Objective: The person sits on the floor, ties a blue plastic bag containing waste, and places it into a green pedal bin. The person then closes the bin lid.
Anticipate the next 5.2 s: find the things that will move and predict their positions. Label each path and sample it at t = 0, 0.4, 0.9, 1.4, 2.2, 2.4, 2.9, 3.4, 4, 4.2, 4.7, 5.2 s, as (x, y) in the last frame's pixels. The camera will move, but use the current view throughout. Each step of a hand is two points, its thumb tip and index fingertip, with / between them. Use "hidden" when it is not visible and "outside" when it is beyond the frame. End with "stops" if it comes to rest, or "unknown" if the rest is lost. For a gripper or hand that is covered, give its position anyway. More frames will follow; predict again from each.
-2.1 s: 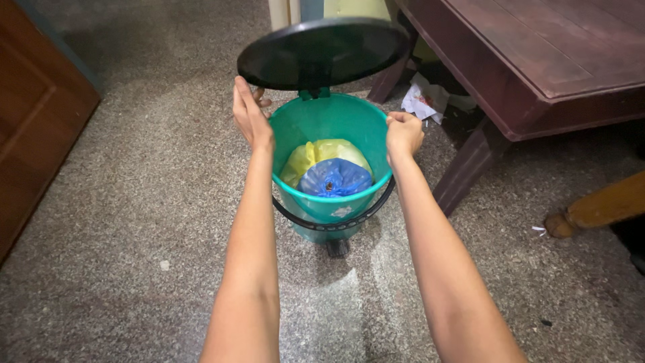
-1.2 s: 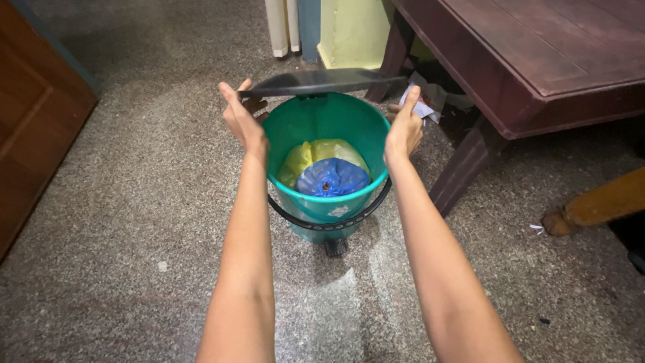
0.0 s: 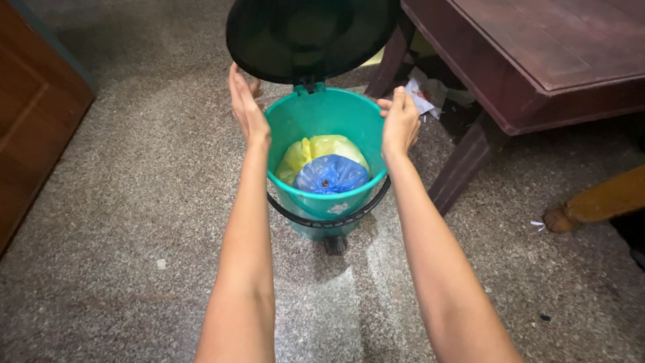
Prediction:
green pedal bin with black lid: (326, 147) (327, 147) (325, 150) (329, 149) (327, 152) (327, 152) (332, 152) (343, 153) (334, 151) stops
tied blue plastic bag: (333, 175) (333, 175) (333, 175) (333, 175) (322, 176) (310, 166) (302, 178) (302, 178) (302, 178) (302, 178) (302, 178) (310, 172)
yellow plastic bag: (321, 149) (321, 149) (321, 149) (321, 149) (321, 149) (321, 149) (321, 149) (338, 166) (325, 166) (324, 166) (322, 159) (322, 159)
left hand: (235, 76)/(233, 59) (227, 79)/(235, 69) (225, 85)/(246, 85) (252, 79)/(239, 64) (267, 81)/(236, 62) (267, 80)/(236, 62) (278, 82)/(246, 62) (292, 82)/(256, 62) (275, 84)/(242, 63) (273, 84)/(243, 62) (271, 82)/(245, 62) (268, 80)/(243, 58)
right hand: (401, 90)/(390, 95) (416, 84)/(392, 91) (371, 83)/(402, 74) (340, 144)/(342, 131) (336, 156)/(329, 151) (335, 141)/(327, 136) (339, 140)/(340, 133) (353, 184)/(337, 159) (336, 175)/(343, 144) (339, 183)/(350, 154) (301, 164)/(304, 141) (318, 148)/(317, 146)

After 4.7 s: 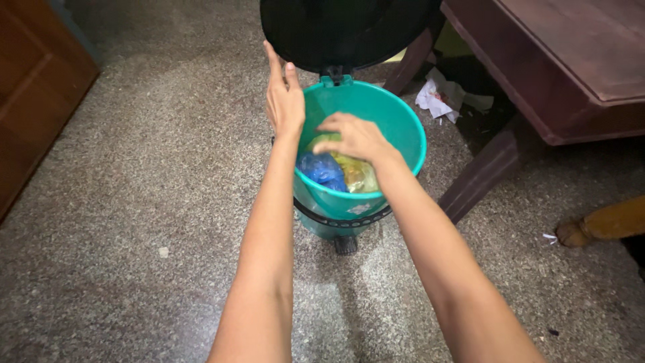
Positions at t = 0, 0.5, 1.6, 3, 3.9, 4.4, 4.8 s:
green pedal bin with black lid: (352, 143) (353, 141) (352, 142) (352, 139) (351, 136) (345, 142) (337, 148)
left hand: (289, 64)/(262, 39) (286, 61)/(260, 35) (282, 55)/(250, 33) (257, 54)/(266, 31) (249, 56)/(266, 53) (245, 63)/(277, 56) (245, 75)/(269, 78)
right hand: (316, 153)/(319, 130) (333, 138)/(332, 135) (387, 78)/(399, 75) (424, 67)/(468, 59) (420, 57)/(465, 40) (416, 106)/(433, 85) (408, 115)/(425, 95)

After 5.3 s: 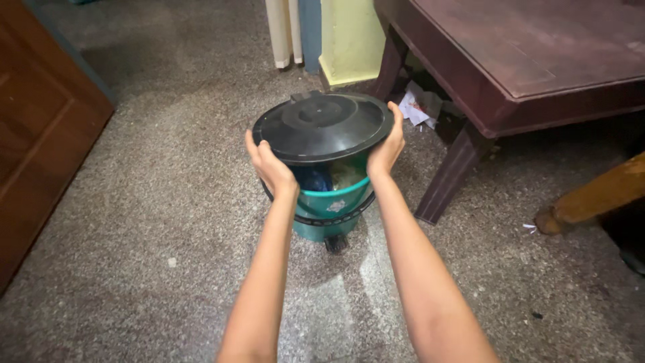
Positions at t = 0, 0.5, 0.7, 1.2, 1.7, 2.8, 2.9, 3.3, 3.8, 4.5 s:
green pedal bin with black lid: (324, 161) (322, 167) (325, 169) (325, 177) (318, 185) (326, 199) (327, 194) (329, 192) (327, 196) (325, 199)
left hand: (263, 142)/(251, 128) (260, 147)/(252, 135) (261, 150)/(253, 138) (265, 157)/(254, 144) (263, 172)/(254, 156) (321, 188)/(291, 158) (322, 183)/(293, 153) (323, 175)/(301, 148) (322, 180)/(307, 156) (318, 187)/(302, 161)
right hand: (388, 121)/(393, 103) (386, 125)/(393, 106) (383, 131)/(404, 108) (378, 174)/(389, 148) (373, 183)/(382, 150) (328, 182)/(341, 154) (327, 177)/(342, 151) (331, 179)/(344, 156) stops

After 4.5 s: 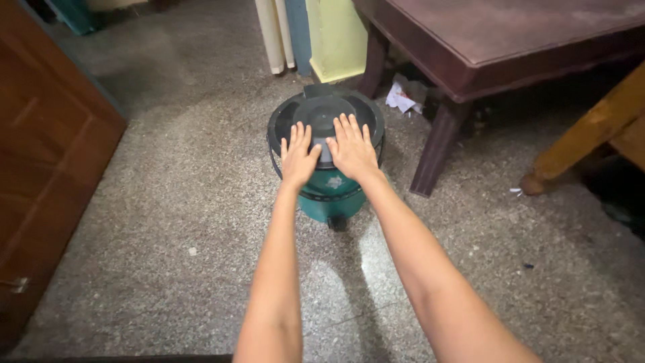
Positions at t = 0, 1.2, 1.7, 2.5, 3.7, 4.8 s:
left hand: (321, 146)/(308, 125) (324, 175)/(306, 143) (338, 190)/(319, 156) (358, 205)/(341, 171) (376, 213)/(351, 177) (337, 192)/(321, 160)
right hand: (330, 141)/(339, 119) (339, 180)/(354, 142) (349, 192)/(363, 155) (373, 207)/(388, 169) (375, 211)/(388, 174) (347, 189)/(359, 156)

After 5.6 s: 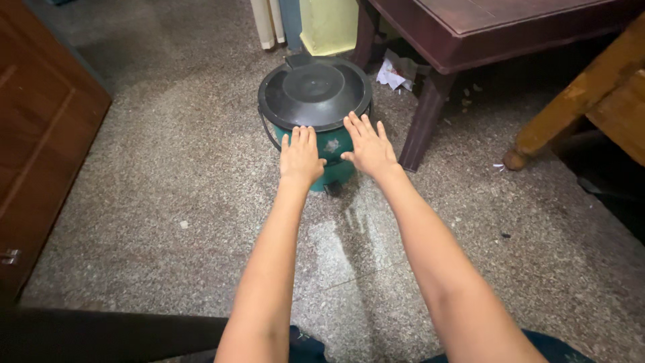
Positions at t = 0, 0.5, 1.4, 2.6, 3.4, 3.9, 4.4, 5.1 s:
green pedal bin with black lid: (316, 119) (316, 119) (304, 120) (265, 126) (258, 123) (256, 124) (253, 116) (208, 149)
left hand: (324, 163)/(308, 126) (325, 159)/(311, 129) (304, 118)/(291, 114) (219, 127)/(213, 140) (210, 121)/(203, 133) (223, 114)/(206, 115) (249, 99)/(208, 105) (263, 120)/(225, 110)
right hand: (345, 158)/(348, 118) (348, 156)/(347, 115) (345, 106)/(342, 103) (306, 105)/(305, 99) (297, 106)/(296, 100) (295, 110)/(305, 100) (291, 104)/(304, 96) (286, 130)/(288, 103)

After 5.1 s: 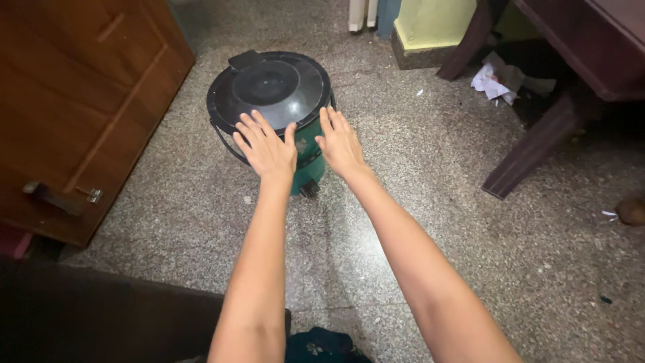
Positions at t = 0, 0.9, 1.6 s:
right hand: (318, 139)/(325, 108) (365, 177)/(377, 140) (410, 211)/(429, 169)

